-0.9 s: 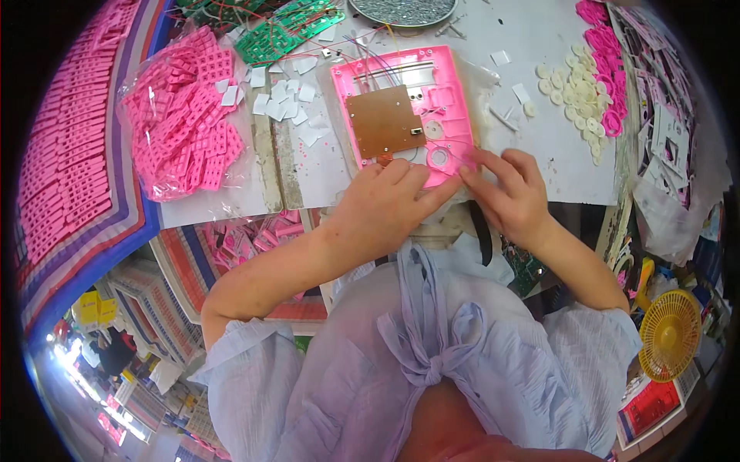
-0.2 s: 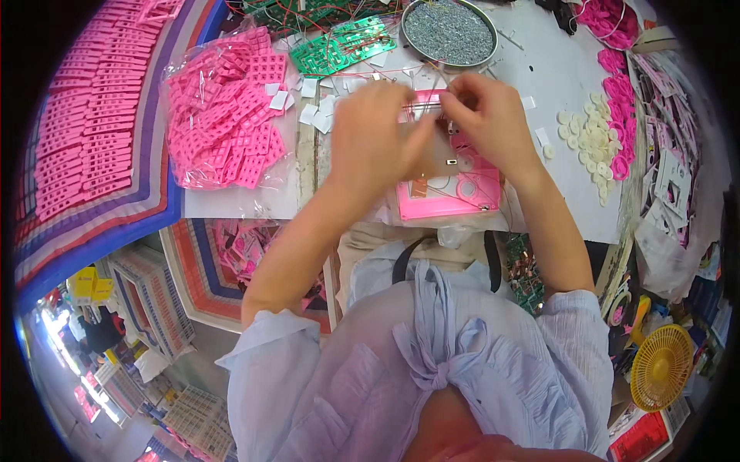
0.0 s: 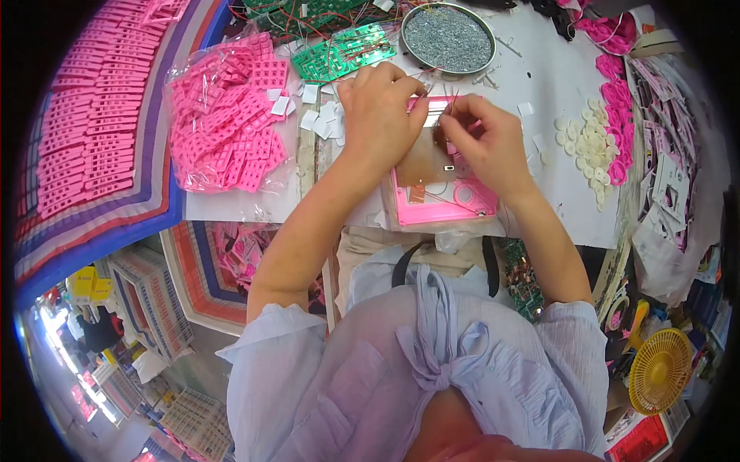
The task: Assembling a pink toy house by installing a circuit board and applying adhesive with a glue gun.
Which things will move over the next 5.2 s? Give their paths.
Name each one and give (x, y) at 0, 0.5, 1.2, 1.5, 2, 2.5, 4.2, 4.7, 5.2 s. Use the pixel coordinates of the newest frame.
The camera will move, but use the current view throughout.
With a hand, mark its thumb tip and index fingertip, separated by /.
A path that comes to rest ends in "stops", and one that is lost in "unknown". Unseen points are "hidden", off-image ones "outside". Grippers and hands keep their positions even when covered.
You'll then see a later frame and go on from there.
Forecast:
pink toy house shell with brown circuit board: (442, 162) (444, 163) (441, 164) (439, 185) (439, 170) (442, 164) (443, 160) (443, 159) (434, 164)
thin red wire: (439, 99) (445, 108) (454, 149) (454, 143) (454, 134) (454, 125) hidden hidden hidden
left hand: (424, 102)/(419, 91) (432, 117)/(436, 107) (440, 132)/(442, 126) (450, 143)/(446, 138) (445, 141)/(441, 134) (447, 125)/(437, 115) (410, 102)/(401, 93) (267, 49)/(259, 47) (187, 22)/(169, 32)
right hand: (443, 126)/(444, 119) (460, 119)/(456, 106) (464, 163)/(470, 157) (465, 162)/(472, 157) (464, 160)/(471, 156) (460, 138)/(465, 128) (481, 165)/(459, 144) (509, 144)/(498, 110) (493, 181)/(483, 135)

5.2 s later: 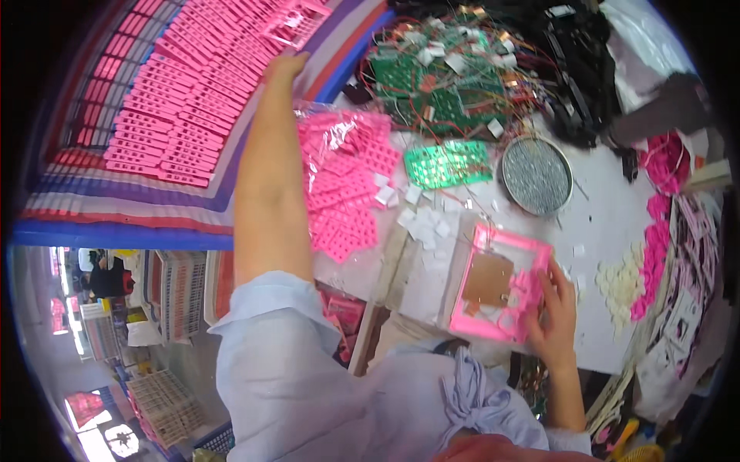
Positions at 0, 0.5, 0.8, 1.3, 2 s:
thin purple wires: (487, 239) (487, 239) (501, 250) (503, 251) hidden
left hand: (317, 50)/(296, 50) (462, 122)/(462, 93) (483, 258)/(487, 245) (503, 237)/(504, 228) (504, 254)/(508, 249)
right hand: (540, 309)/(545, 271) (539, 310)/(543, 279) (525, 306)/(530, 282) (523, 260)/(529, 240) (556, 191)/(564, 161)

